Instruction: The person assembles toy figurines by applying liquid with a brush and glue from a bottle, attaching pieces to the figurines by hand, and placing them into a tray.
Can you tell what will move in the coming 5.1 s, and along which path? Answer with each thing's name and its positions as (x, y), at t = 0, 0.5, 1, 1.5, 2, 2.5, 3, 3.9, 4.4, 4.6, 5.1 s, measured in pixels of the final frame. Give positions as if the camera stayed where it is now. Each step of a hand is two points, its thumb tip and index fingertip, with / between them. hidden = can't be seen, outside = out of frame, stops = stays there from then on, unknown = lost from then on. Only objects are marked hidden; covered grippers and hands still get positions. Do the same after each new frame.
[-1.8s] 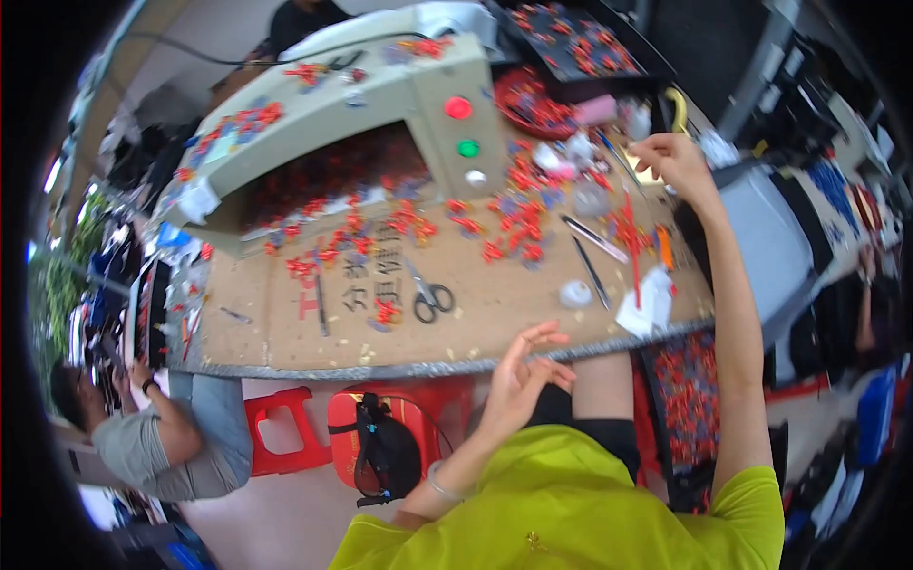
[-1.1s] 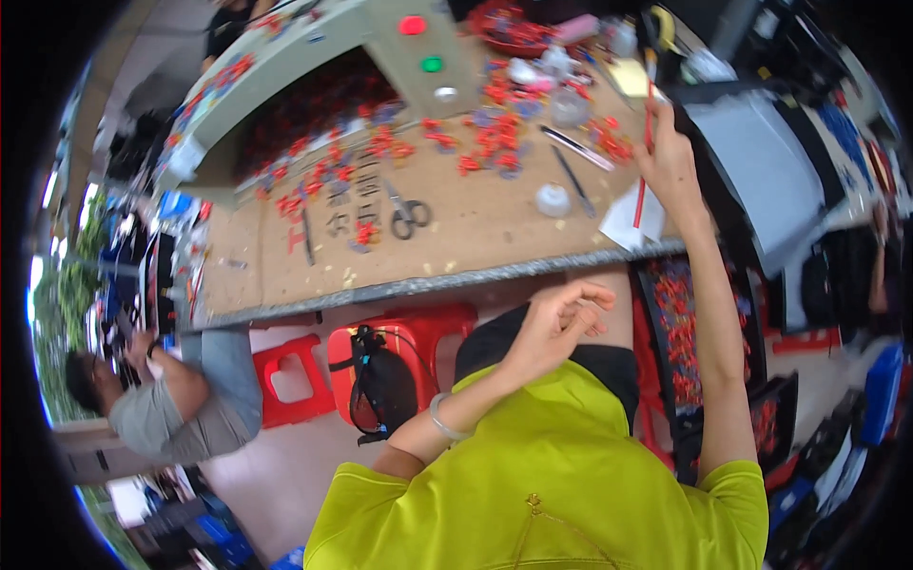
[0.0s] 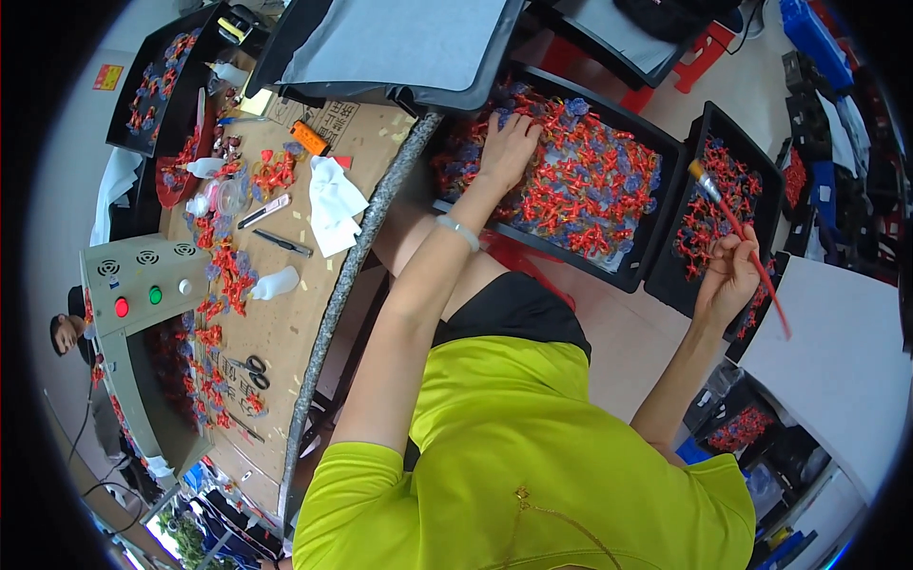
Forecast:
red-handled paintbrush: (745, 239) (625, 236) (484, 272) (451, 278) (462, 275) (460, 237) (452, 264) (451, 324) (431, 295) (433, 300) (401, 307)
red toy figurine with bluish base: hidden (459, 255) (405, 291) (400, 296) (406, 297) (379, 296) (367, 292) (360, 296) (368, 300) (369, 304) (351, 329)
left hand: (525, 150)/(539, 127) (490, 273)/(456, 220) (437, 305)/(396, 259) (427, 306)/(389, 268) (437, 314)/(398, 268) (417, 333)/(372, 261) (375, 327)/(361, 255) (355, 324)/(357, 257) (346, 334)/(369, 257) (367, 336)/(365, 262) (340, 371)/(348, 286)
right hand: (753, 244)/(746, 225) (618, 234)/(594, 227) (426, 284)/(430, 277) (402, 298)/(406, 291) (409, 298)/(416, 288) (447, 213)/(428, 209) (432, 263)/(424, 257) (387, 304)/(386, 301) (387, 279)/(400, 274) (382, 277)/(402, 273) (371, 310)/(393, 296)

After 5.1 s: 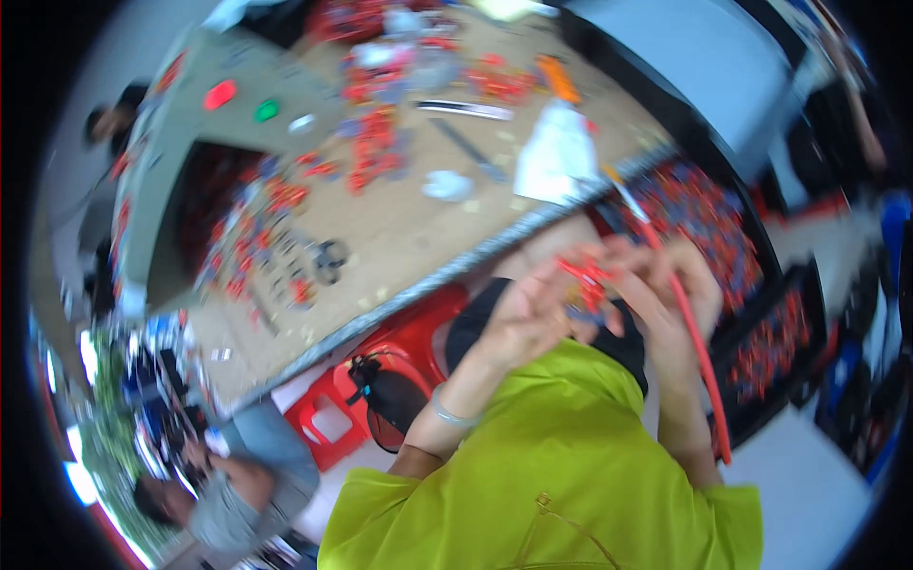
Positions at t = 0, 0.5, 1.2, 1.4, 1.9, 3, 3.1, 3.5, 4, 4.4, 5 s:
red-handled paintbrush: (683, 302) (742, 295) (707, 303) (700, 279) (706, 258) (742, 301) (736, 304) (743, 295) (747, 286) (739, 312) (728, 326)
red toy figurine with bluish base: (588, 286) (217, 221) hidden hidden hidden hidden hidden hidden hidden hidden hidden
left hand: (565, 322)/(593, 243) (216, 235)/(224, 223) (547, 312)/(561, 280) (613, 304)/(623, 280) (615, 286)/(623, 273) (576, 292)/(580, 235) (573, 289)/(583, 238) (571, 295)/(588, 246) (579, 297)/(594, 246) (578, 291)/(593, 237) (565, 283)/(590, 252)
right hand: (627, 283)/(652, 284) (720, 243)/(710, 243) (709, 272)/(707, 267) (704, 248)/(714, 251) (707, 235)/(719, 245) (666, 304)/(642, 279) (677, 300)/(653, 275) (645, 300)/(640, 288) (663, 295)/(652, 292) (652, 308)/(644, 294) (623, 327)/(625, 297)

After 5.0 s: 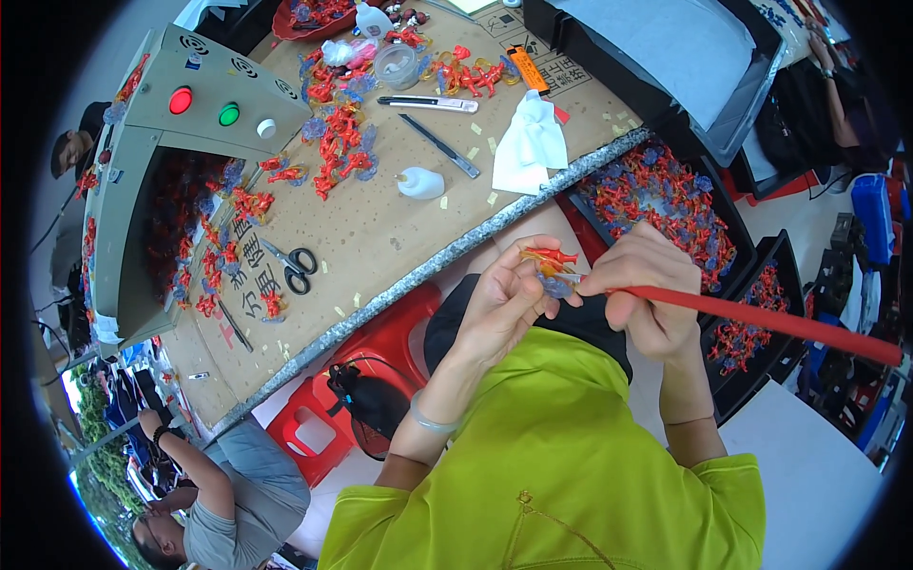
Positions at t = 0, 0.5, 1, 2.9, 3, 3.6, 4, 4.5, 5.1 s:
red-handled paintbrush: (713, 306) (729, 264) (644, 295) (586, 309) (610, 305) (663, 287) (662, 319) (728, 288) (721, 253)
red toy figurine with bluish base: (551, 265) (547, 256) (542, 252) (439, 259) (440, 254) (471, 256) (463, 258) (486, 241) (541, 260)
left hand: (537, 278)/(558, 243) (564, 293)/(544, 220) (568, 287)/(540, 224) (452, 267)/(441, 259) (456, 262)/(446, 257) (479, 268)/(469, 259) (466, 267)/(457, 265) (483, 246)/(481, 235) (547, 272)/(542, 256)
right hand: (607, 319)/(604, 288) (667, 264)/(633, 249) (577, 263)/(593, 244) (511, 302)/(504, 270) (501, 283)/(501, 259) (515, 287)/(527, 255) (532, 285)/(538, 271) (649, 233)/(633, 224) (665, 225)/(647, 230)

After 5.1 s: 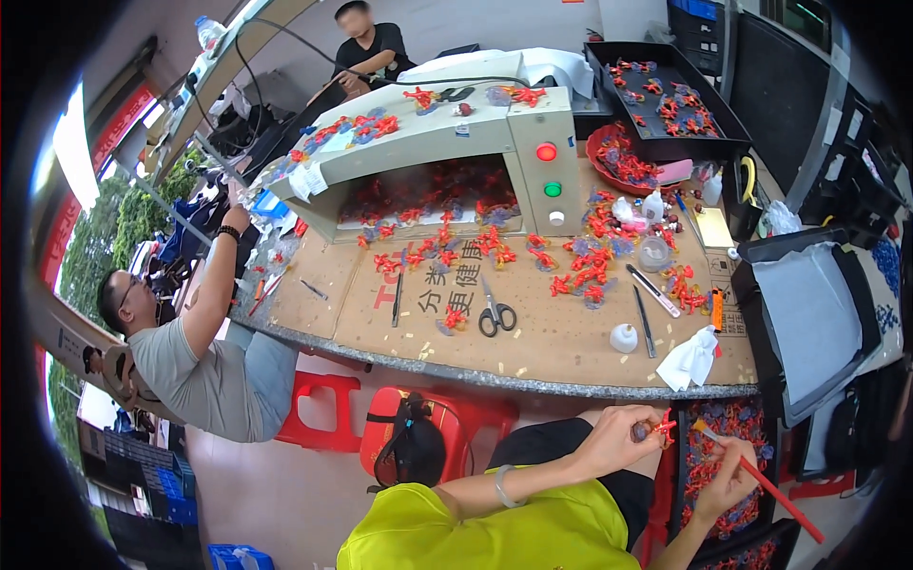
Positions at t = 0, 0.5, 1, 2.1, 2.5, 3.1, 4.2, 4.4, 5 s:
red-handled paintbrush: (758, 475) (744, 475) (733, 471) (686, 474) (685, 473) (687, 476) (698, 343) (690, 300) (693, 296)
red toy figurine with bluish base: (658, 429) (654, 429) (638, 423) (646, 417) (645, 416) (645, 418) (587, 418) (579, 400) (577, 384)
white plastic glue bottle: (623, 338) (623, 338) (623, 338) (623, 338) (623, 338) (623, 338) (623, 338) (623, 338) (645, 368)
left hand: (656, 437)/(659, 428) (651, 435)/(651, 425) (632, 431)/(638, 426) (639, 419)/(643, 421) (636, 421)/(646, 421) (630, 423)/(644, 425) (588, 418)/(597, 404) (579, 398)/(592, 388) (585, 387)/(589, 369)
right hand: (738, 443)/(725, 444) (716, 447)/(698, 449) (699, 430)/(686, 431) (662, 430)/(680, 435) (663, 429)/(680, 436) (664, 426)/(682, 435) (696, 299)/(692, 289) (704, 273)/(691, 249) (628, 380)/(654, 350)

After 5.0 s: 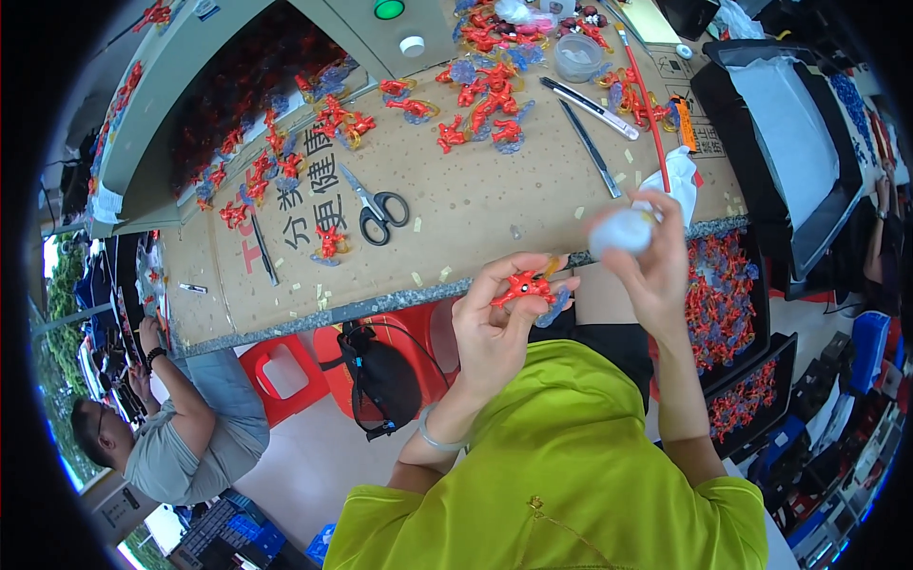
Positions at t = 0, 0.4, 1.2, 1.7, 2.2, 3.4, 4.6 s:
red toy figurine with bluish base: (531, 289) (563, 299) (569, 308) (563, 311) (563, 311) (568, 297) (573, 306)
white plastic glue bottle: (622, 232) (674, 325) (667, 327) (669, 333) (670, 331) (563, 187) (563, 187)
left hand: (545, 292)/(539, 258) (576, 304)/(579, 268) (581, 310)/(587, 279) (576, 312)/(582, 285) (573, 311)/(577, 280) (567, 303)/(564, 269) (578, 318)/(582, 286)
right hand: (600, 252)/(625, 198) (650, 348)/(661, 311) (640, 348)/(660, 306) (638, 355)/(665, 311) (639, 348)/(664, 306) (594, 305)/(597, 284) (603, 301)/(608, 282)

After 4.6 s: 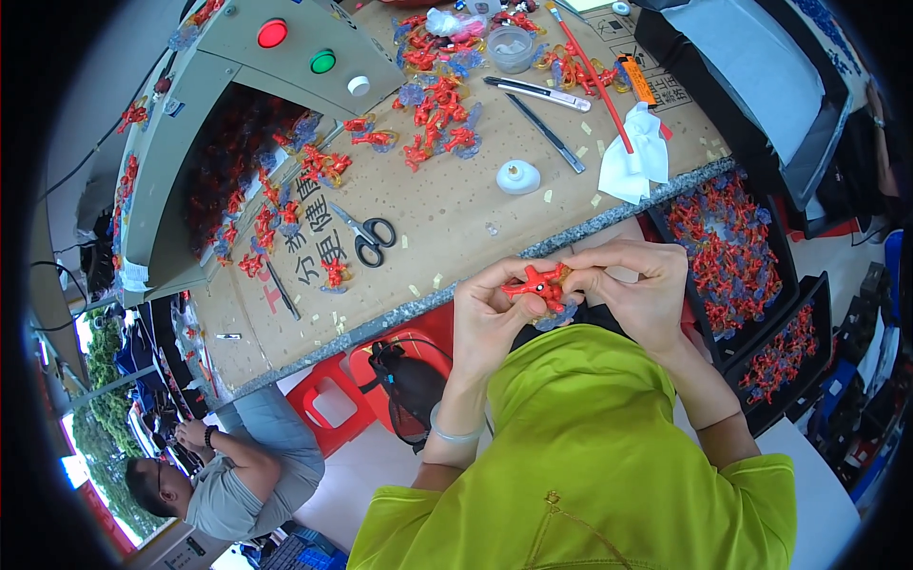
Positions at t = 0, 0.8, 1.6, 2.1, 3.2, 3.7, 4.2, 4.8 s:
red toy figurine with bluish base: (542, 286) (547, 293) (558, 337) (570, 368) (574, 340) (588, 357) (615, 357) (624, 341)
left hand: (546, 297)/(552, 266) (546, 306)/(558, 275) (572, 356)/(565, 309) (592, 391)/(582, 341) (584, 352)/(583, 319) (596, 367)/(598, 335) (624, 371)/(630, 333) (629, 353)/(637, 318)
right hand: (571, 276)/(571, 256) (579, 278)/(582, 266) (600, 314)/(592, 307) (605, 360)/(609, 352) (602, 330)/(607, 320) (615, 347)/(622, 341) (645, 346)/(656, 340) (649, 331)/(663, 323)

